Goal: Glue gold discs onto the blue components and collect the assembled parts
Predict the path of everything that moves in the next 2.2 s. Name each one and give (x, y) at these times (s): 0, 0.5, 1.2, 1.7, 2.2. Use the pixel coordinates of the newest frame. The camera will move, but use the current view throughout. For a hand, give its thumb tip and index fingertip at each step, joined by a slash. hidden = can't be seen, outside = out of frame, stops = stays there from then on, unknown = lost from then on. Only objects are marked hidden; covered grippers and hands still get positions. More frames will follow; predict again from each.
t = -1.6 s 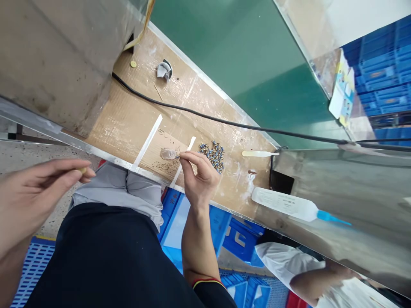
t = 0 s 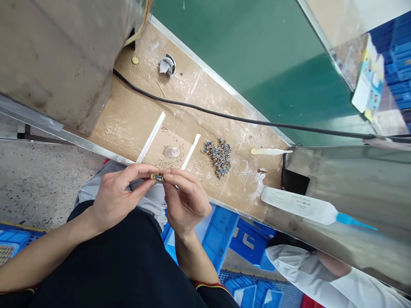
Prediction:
gold disc: (154, 175) (154, 178) (154, 181) (158, 186) (167, 189)
small blue and gold component: (159, 177) (159, 180) (156, 184) (160, 191) (169, 193)
left hand: (154, 180)/(159, 172) (154, 181)/(163, 176) (151, 183)/(162, 179) (153, 183)/(164, 182) (160, 185)/(170, 183)
right hand: (166, 178)/(164, 177) (165, 182)/(163, 180) (157, 190)/(159, 189) (165, 184)/(164, 181) (170, 184)/(171, 184)

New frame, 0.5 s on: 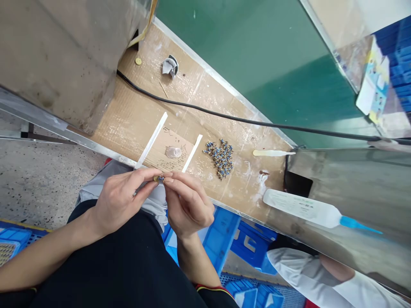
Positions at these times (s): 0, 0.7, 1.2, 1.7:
gold disc: (157, 178) (156, 181) (160, 186) (169, 189)
small blue and gold component: (161, 180) (159, 183) (162, 191) (171, 192)
left hand: (156, 181)/(166, 175) (153, 183)/(164, 179) (155, 183)/(166, 181) (162, 185)/(172, 183)
right hand: (167, 181)/(165, 180) (159, 189)/(162, 188) (167, 183)/(167, 181) (172, 184)/(173, 184)

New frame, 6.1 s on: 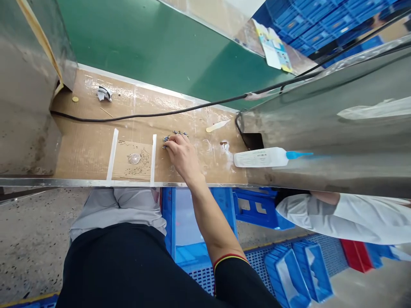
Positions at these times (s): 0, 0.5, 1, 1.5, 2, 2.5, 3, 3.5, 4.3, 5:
gold disc: hidden (85, 200) (117, 177) (115, 174) (119, 176) (117, 176) (117, 176) (118, 176) (121, 179) (123, 182)
small blue and gold component: hidden (166, 161) (162, 162) (165, 162) (149, 161) (139, 161) (138, 161) (138, 161) (135, 170) (124, 182)
right hand: (168, 145)/(162, 147) (168, 161)/(164, 159) (165, 163)/(164, 163) (168, 162)/(164, 162) (154, 161)/(151, 161) (144, 159)/(139, 161) (144, 160)/(138, 161) (144, 159)/(139, 162) (142, 169)/(135, 170) (131, 180)/(123, 180)

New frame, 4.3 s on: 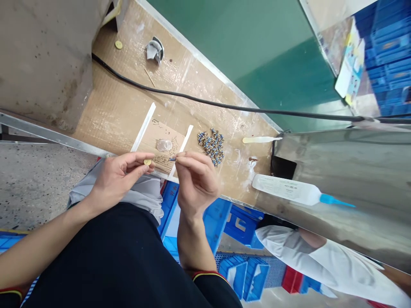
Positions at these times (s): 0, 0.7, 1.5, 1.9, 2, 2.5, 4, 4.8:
gold disc: (148, 162) (152, 167) (154, 171) (157, 173) (157, 173) (160, 175) hidden hidden
small blue and gold component: (172, 159) (156, 169) (158, 171) (155, 176) (156, 176) (162, 182) hidden hidden
left hand: (152, 166)/(155, 156) (151, 171)/(162, 161) (152, 172)/(166, 158) (146, 175)/(165, 158) (149, 175)/(164, 161) (155, 176)/(169, 167) (185, 201)/(179, 185) (172, 189)/(167, 175)
right hand: (179, 160)/(175, 159) (163, 169)/(159, 168) (165, 175)/(160, 174) (161, 178)/(158, 176) (161, 179)/(158, 178) (168, 176)/(167, 173) (198, 178)/(197, 180) (217, 190)/(206, 193)

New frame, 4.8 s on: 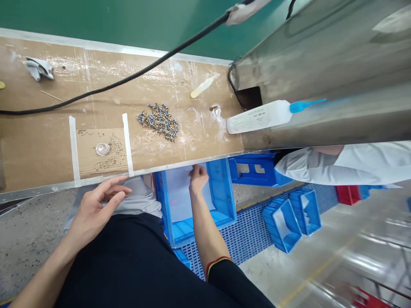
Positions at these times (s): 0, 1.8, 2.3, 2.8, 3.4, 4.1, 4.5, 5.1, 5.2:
small blue and gold component: hidden hidden hidden (109, 154) (99, 155) stops
right hand: (199, 160)/(193, 169) (143, 146)/(140, 147) (135, 148)/(136, 147) (112, 154)/(112, 153) (106, 153)/(99, 155) (106, 156)/(94, 159) (106, 154)/(99, 156) stops

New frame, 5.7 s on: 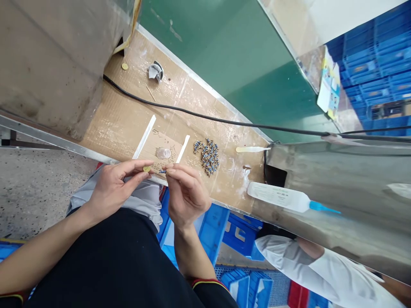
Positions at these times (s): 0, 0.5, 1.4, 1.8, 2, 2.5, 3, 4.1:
gold disc: (147, 169) (150, 172) (151, 173) (154, 176) (155, 178) (158, 181) (171, 181) hidden
small blue and gold component: (163, 171) (156, 173) (155, 176) (151, 180) (151, 181) (161, 186) (170, 185) hidden
left hand: (152, 173)/(154, 163) (153, 175)/(159, 166) (151, 177)/(158, 164) (148, 179)/(160, 165) (147, 180)/(158, 166) (151, 181)/(162, 168) (175, 184)/(171, 166) (184, 194)/(175, 173)
right hand: (169, 174)/(166, 172) (162, 176)/(158, 172) (163, 180)/(158, 176) (161, 183)/(155, 180) (159, 184)/(154, 181) (165, 179)/(163, 177) (173, 180)/(170, 177) (198, 183)/(199, 185)

